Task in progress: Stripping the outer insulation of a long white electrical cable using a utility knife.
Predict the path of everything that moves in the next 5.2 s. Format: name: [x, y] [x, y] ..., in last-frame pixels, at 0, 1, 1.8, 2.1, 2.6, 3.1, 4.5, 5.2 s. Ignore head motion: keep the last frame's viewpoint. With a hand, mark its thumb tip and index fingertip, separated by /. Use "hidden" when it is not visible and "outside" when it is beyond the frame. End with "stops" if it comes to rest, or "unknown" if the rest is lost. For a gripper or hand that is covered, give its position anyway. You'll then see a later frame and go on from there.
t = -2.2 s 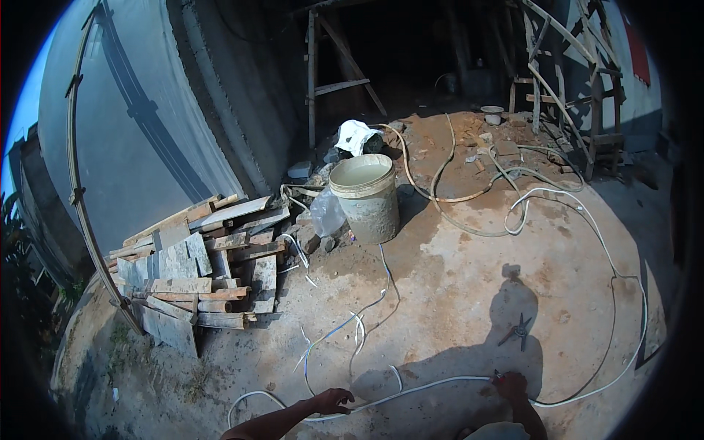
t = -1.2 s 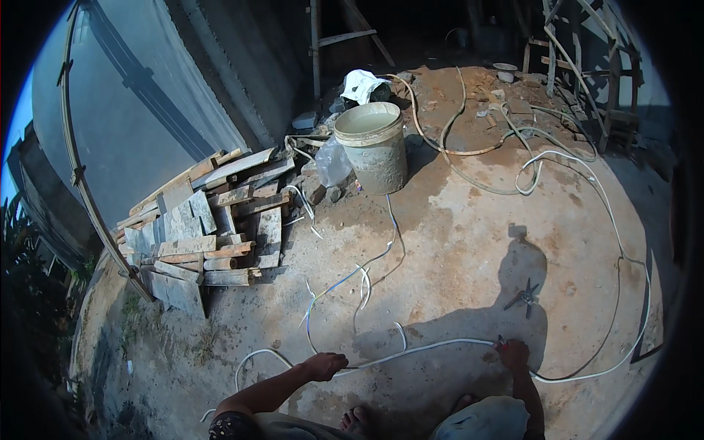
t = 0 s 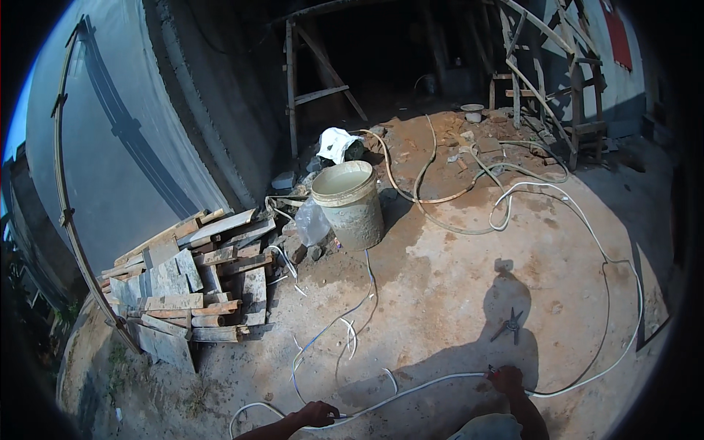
long white electrical cable: [418, 387] [415, 387] [413, 389] [416, 388] [412, 388] [412, 388] [410, 427] [396, 435]
red utility knife: [492, 371] [493, 371] [495, 370] [494, 369] [496, 369] [496, 369] [519, 434] [501, 407]
left hand: [332, 417]/[336, 413] [323, 412]/[320, 410] [334, 407]/[332, 405] [329, 407]/[327, 406] [323, 406]/[316, 397] [315, 397]/[308, 384] [358, 428]/[359, 425] [355, 432]/[357, 427]
right hand: [484, 372]/[499, 372] [484, 374]/[498, 375] [486, 373]/[501, 374] [486, 373]/[500, 374] [486, 373]/[501, 372] [486, 372]/[501, 371] [505, 435]/outside [501, 406]/[503, 402]

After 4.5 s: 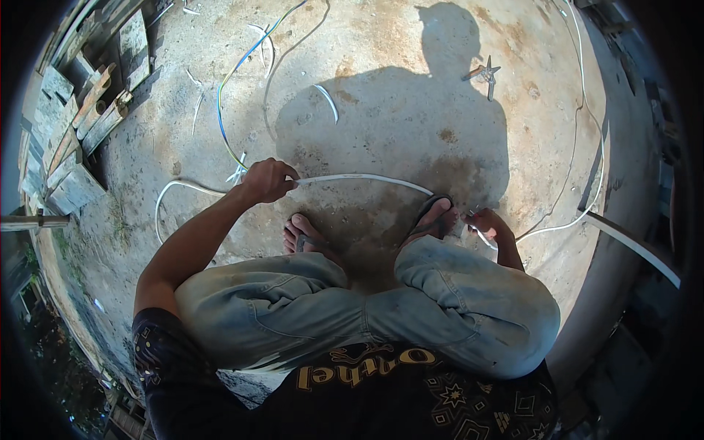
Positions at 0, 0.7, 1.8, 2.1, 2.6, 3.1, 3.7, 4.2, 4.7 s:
long white electrical cable: [357, 176] [342, 188] [312, 175] [313, 172] [313, 169] [316, 170] [326, 174] [329, 176] [334, 178]
red utility knife: [475, 218] [473, 179] [351, 177] [350, 173] [370, 173] [358, 174] [375, 176] [385, 179] [414, 181]
left hand: [294, 180]/[295, 175] [292, 188]/[293, 179] [301, 176]/[305, 166] stops
right hand: [461, 213]/[470, 226] [475, 179]/[475, 173] [322, 175]/[329, 173] [322, 174]/[329, 170] [328, 172]/[329, 167] [334, 172]/[336, 169] [348, 178]/[354, 178] [356, 182]/[363, 179] [368, 184]/[373, 183]

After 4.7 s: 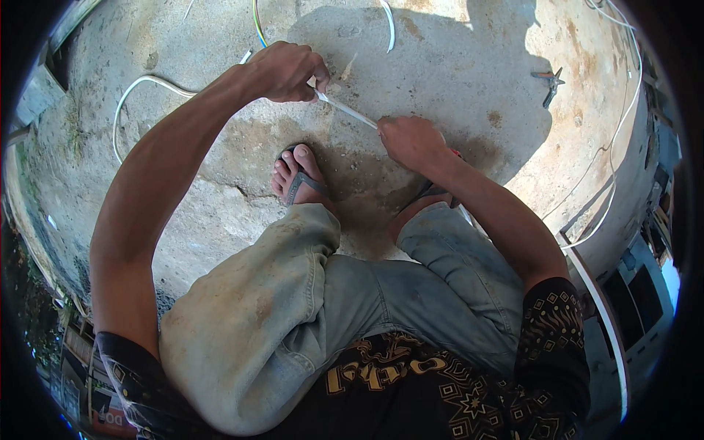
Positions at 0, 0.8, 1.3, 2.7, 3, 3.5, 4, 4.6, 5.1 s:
long white electrical cable: [350, 112] [355, 118] [364, 123] [359, 103] [364, 105] [369, 108] [368, 107] [336, 90] [365, 79]
red utility knife: [440, 147] [470, 162] [476, 172] [479, 177] [480, 179] [480, 189] [485, 197] [511, 74] [511, 74]
left hand: [311, 92]/[317, 82] [303, 96]/[307, 89] [302, 99]/[307, 90] [282, 70]/[282, 62] [283, 65]/[283, 58] [282, 66]/[280, 57] [280, 66]/[280, 59] [279, 71]/[254, 53] [307, 80]/[299, 77]
right hand: [388, 132]/[391, 131] [408, 149]/[407, 147] [418, 159]/[417, 155] [420, 148]/[421, 146] [426, 156]/[426, 151] [433, 164]/[433, 162] [440, 170]/[440, 171] [332, 42]/[336, 25] outside

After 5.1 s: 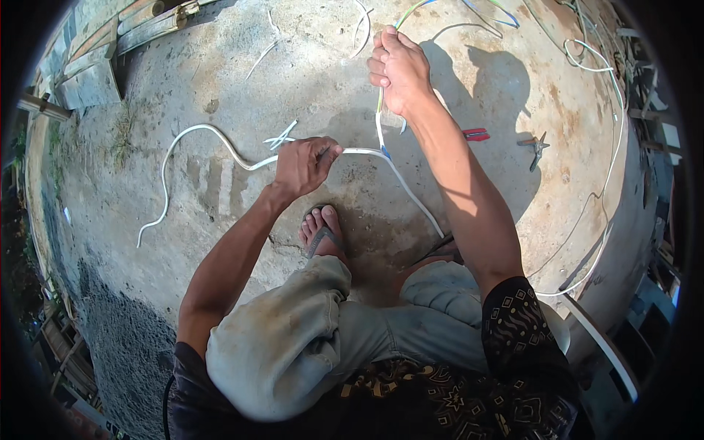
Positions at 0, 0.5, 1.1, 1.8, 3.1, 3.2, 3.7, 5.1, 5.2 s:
long white electrical cable: [380, 153] [413, 181] [412, 179] [415, 179] [416, 180] [413, 187] [419, 186] [415, 191] [407, 185]
left hand: [336, 151]/[330, 148] [411, 142]/[413, 114] [405, 122]/[404, 119] [408, 125]/[414, 118] [379, 106]/[382, 113] [378, 128]/[381, 135] [397, 180]/[385, 170] [395, 183]/[393, 172] [392, 185]/[393, 175]
right hand: [384, 26]/[374, 43] [451, 38]/[428, 41] [459, 44]/[442, 50] [457, 37]/[438, 43] [477, 52]/[459, 61] [491, 54]/[475, 60] [496, 54]/[472, 56] [448, 95]/[430, 100] [414, 112]/[411, 115]

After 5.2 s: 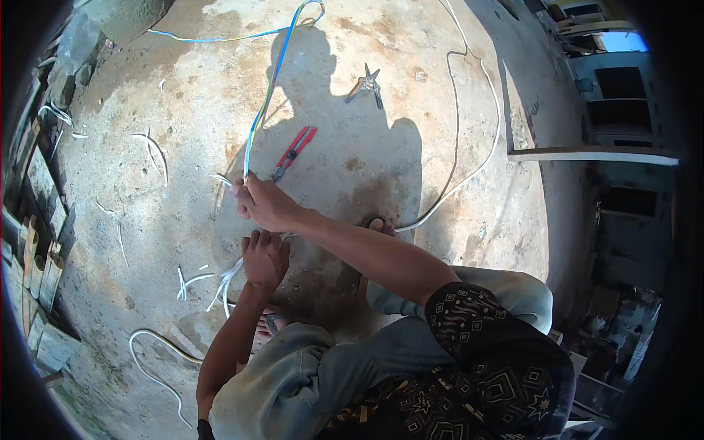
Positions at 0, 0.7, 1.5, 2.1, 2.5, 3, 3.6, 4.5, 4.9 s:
long white electrical cable: [288, 234] [297, 250] [287, 250] [285, 247] [286, 247] [290, 247] [298, 244] [310, 240] [307, 240]
red utility knife: [295, 152] [299, 145] [331, 231] [351, 211] [354, 209] [363, 205] [379, 202] [403, 201] [359, 194]
left hand: [282, 241]/[277, 232] [261, 267]/[260, 260] [273, 254]/[274, 247] [273, 250]/[273, 242] [273, 250]/[272, 242] [275, 250]/[273, 242] [273, 252]/[271, 242] [273, 252]/[271, 242] [267, 251]/[264, 244]
right hand: [232, 186]/[237, 185] [302, 163]/[286, 149] [299, 244]/[299, 237] [297, 240]/[298, 236] [298, 241]/[303, 238] [307, 239]/[313, 236] [323, 234]/[326, 229] [352, 226]/[353, 221] [341, 212]/[342, 204]

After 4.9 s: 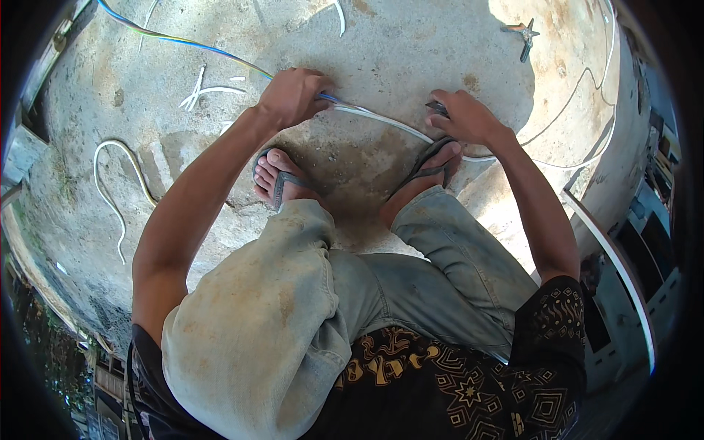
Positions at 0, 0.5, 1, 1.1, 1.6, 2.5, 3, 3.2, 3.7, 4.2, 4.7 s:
long white electrical cable: [374, 115] [321, 97] [329, 100] [374, 114] [349, 105] [383, 125] [351, 118] [340, 117] [306, 110] [304, 109] [315, 111]
red utility knife: [442, 110] [358, 100] [345, 94] [339, 91] [454, 49] [522, 191] [497, 162] [402, 107] [385, 107] [390, 101] [406, 111]
left hand: [323, 100]/[324, 91] [296, 85]/[282, 92] [332, 108]/[326, 89] [336, 111]/[330, 88] [280, 143]/[272, 156] [297, 101]/[283, 89] [282, 100]/[276, 94] [289, 101]/[293, 97] [294, 109]/[296, 102] [294, 108]/[300, 98] [294, 114]/[299, 94]
right hand: [428, 113]/[431, 107] [313, 74]/[312, 79] [294, 69]/[300, 81] [287, 61]/[294, 77] outside [491, 166]/[494, 171] [477, 118]/[480, 120] [386, 100]/[392, 100] [325, 109]/[330, 109] [322, 107]/[330, 108] [340, 112]/[347, 114]

